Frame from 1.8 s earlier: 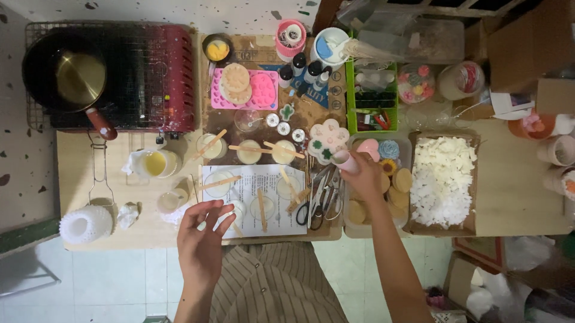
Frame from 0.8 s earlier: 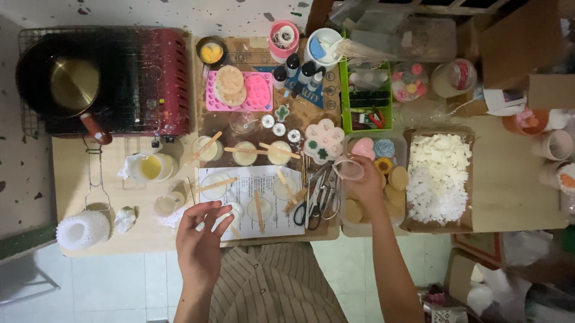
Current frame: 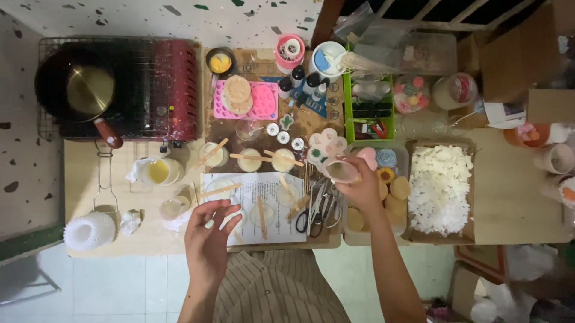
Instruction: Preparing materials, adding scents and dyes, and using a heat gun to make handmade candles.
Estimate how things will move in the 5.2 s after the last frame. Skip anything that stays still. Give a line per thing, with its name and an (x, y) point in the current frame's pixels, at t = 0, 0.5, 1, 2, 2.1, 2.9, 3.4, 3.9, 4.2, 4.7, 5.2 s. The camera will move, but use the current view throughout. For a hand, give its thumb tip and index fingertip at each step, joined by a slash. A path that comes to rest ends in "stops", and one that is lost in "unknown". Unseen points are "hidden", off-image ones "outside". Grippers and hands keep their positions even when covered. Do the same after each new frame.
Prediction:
translucent pink plastic cup: (343, 172) (346, 153) (326, 109) (329, 105) stops
small translucent measuring cup: (173, 208) (173, 208) (173, 208) (173, 208) (173, 208) (174, 205) (180, 204) (181, 203) (179, 205) (182, 204) (184, 202)
left hand: (209, 223)/(216, 203) (204, 222)/(209, 202) (185, 242)/(174, 228) (101, 256)/(104, 254) (103, 250)/(103, 249) (174, 221)/(163, 195) (178, 219)/(170, 195) (178, 218)/(172, 196) (178, 219)/(171, 196) (180, 217)/(174, 194) (182, 216)/(174, 193)
right hand: (338, 179)/(348, 159) (334, 167)/(350, 145) (317, 110)/(335, 101) (322, 147)/(323, 141) (291, 158)/(292, 153) (160, 217)/(161, 211) stops

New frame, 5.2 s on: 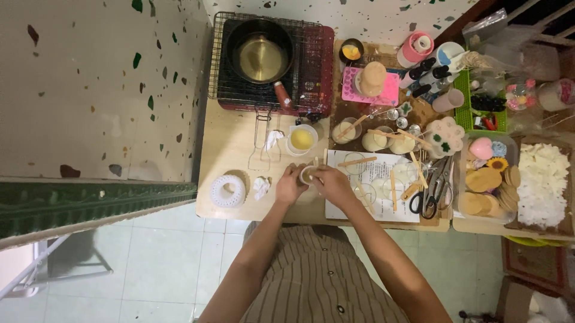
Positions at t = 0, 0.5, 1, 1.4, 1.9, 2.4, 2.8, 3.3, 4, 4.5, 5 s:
small translucent measuring cup: (309, 175) (311, 175) (309, 173) (318, 173) (323, 174) (325, 172) (318, 174) (317, 177) (314, 184) (342, 190) (388, 202)
thin stirring stick: (311, 177) (317, 179) (325, 199) (413, 180) (449, 124) (452, 123) hidden hidden hidden hidden hidden
left hand: (307, 187)/(303, 165) (307, 186)/(305, 165) (306, 186)/(304, 162) (318, 185)/(311, 164) (326, 181)/(316, 164) (326, 177)/(318, 166) (320, 183)/(312, 168) (301, 183)/(304, 170) (300, 178)/(303, 179) (322, 185)/(324, 175) (371, 198)/(371, 185)
right hand: (315, 181)/(312, 176) (324, 191)/(319, 182) (332, 213)/(329, 205) (419, 189)/(416, 184) (452, 123)/(453, 124) (460, 119)/(456, 120) (471, 138)/(471, 134) (312, 209)/(322, 191) (307, 190)/(320, 178) (335, 203)/(343, 180) (374, 214)/(396, 193)

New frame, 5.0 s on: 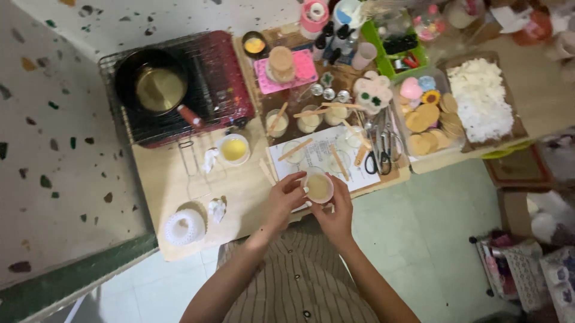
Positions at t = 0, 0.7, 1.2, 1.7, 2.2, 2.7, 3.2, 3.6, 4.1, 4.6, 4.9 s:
small translucent measuring cup: (318, 188) (346, 182) (333, 174) (330, 163) (330, 146) (320, 143) (318, 142) (316, 141) stops
left hand: (305, 188)/(306, 174) (337, 187)/(330, 168) (328, 181)/(319, 165) (328, 175)/(315, 159) (263, 190)/(261, 182) (239, 201)/(237, 196) stops
right hand: (311, 203)/(324, 175) (348, 196)/(359, 182) (344, 187)/(348, 178) (345, 173)/(348, 167) (347, 147)/(347, 141) (334, 142)/(334, 136) (329, 143)/(329, 137) (328, 142)/(328, 135) stops

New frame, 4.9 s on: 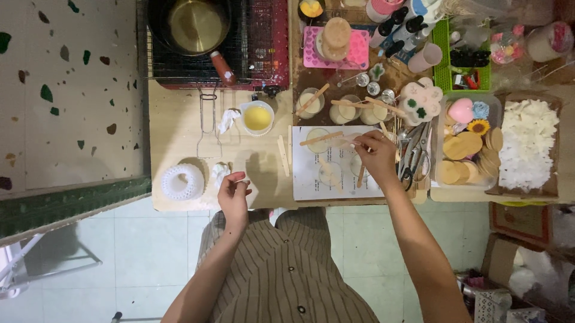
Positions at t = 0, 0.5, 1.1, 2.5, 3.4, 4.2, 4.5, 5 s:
small translucent measuring cup: (341, 142) (340, 143) (338, 145) (333, 145) (329, 146) (326, 147) (327, 148) (339, 146)
right hand: (356, 146)/(356, 139) (352, 147)/(351, 141) (351, 147)/(350, 142) (346, 145)/(343, 141) (342, 145)/(340, 141) (338, 147)/(337, 143) (339, 149)/(337, 144) (357, 141)/(355, 133)

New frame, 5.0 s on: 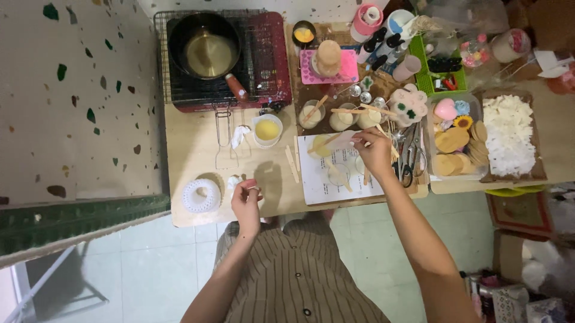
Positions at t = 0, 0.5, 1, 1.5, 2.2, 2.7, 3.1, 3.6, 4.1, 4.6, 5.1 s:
small translucent measuring cup: (341, 142) (375, 145) (471, 307) outside (297, 187) (268, 146) stops
larger measuring cup of yellow wax: (266, 130) (266, 130) (266, 130) (266, 130) (266, 130) (266, 130) (265, 111) stops
long metal spoon: hidden hidden hidden hidden hidden hidden hidden hidden hidden (401, 138) (396, 109)
left hand: (253, 188)/(254, 183) (236, 208)/(237, 202) (238, 300)/(234, 292) outside (214, 253)/(225, 251) (241, 182)/(243, 178) (242, 191)/(244, 186) (233, 196)/(236, 188) (250, 183)/(253, 176) (266, 161)/(269, 155) (253, 164)/(256, 155)
right hand: (355, 143)/(353, 136) (389, 150)/(394, 143) (486, 313)/(492, 309) outside (307, 186)/(309, 183) (280, 153)/(284, 138) (276, 121)/(279, 112) (281, 119)/(282, 110) (446, 121)/(444, 120) (388, 155)/(394, 156) (428, 111)/(430, 102)

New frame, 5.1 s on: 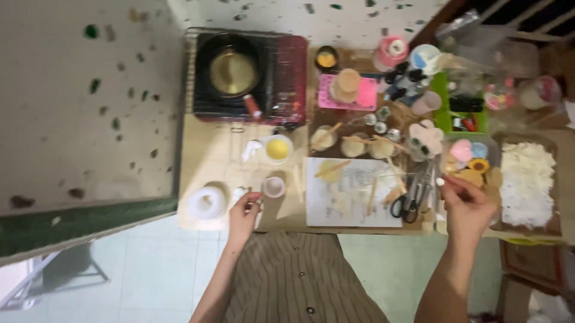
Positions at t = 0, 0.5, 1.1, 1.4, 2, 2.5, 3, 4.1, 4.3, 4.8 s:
larger measuring cup of yellow wax: (277, 149) (277, 149) (278, 149) (277, 152) (277, 153) (277, 153) (280, 153) (290, 150) stops
long metal spoon: (409, 176) (288, 148) (282, 147) (279, 149) (279, 149) (278, 151) (283, 152) (356, 156) (424, 146) (416, 139)
left hand: (255, 205)/(259, 196) (247, 197)/(249, 181) (270, 186)/(273, 162) (270, 185)/(271, 160) (269, 183)/(271, 161) (268, 182)/(269, 160) (268, 181)/(270, 159) (270, 187)/(268, 170) (267, 190)/(264, 173) (264, 202)/(260, 187)
right hand: (442, 186)/(445, 178) (295, 147)/(295, 141) (283, 150)/(282, 147) (279, 150)/(277, 146) (277, 152)/(278, 148) (277, 152)/(279, 149) (284, 155)/(283, 151) (368, 163)/(363, 162) (444, 150)/(439, 147) (429, 132)/(427, 133)

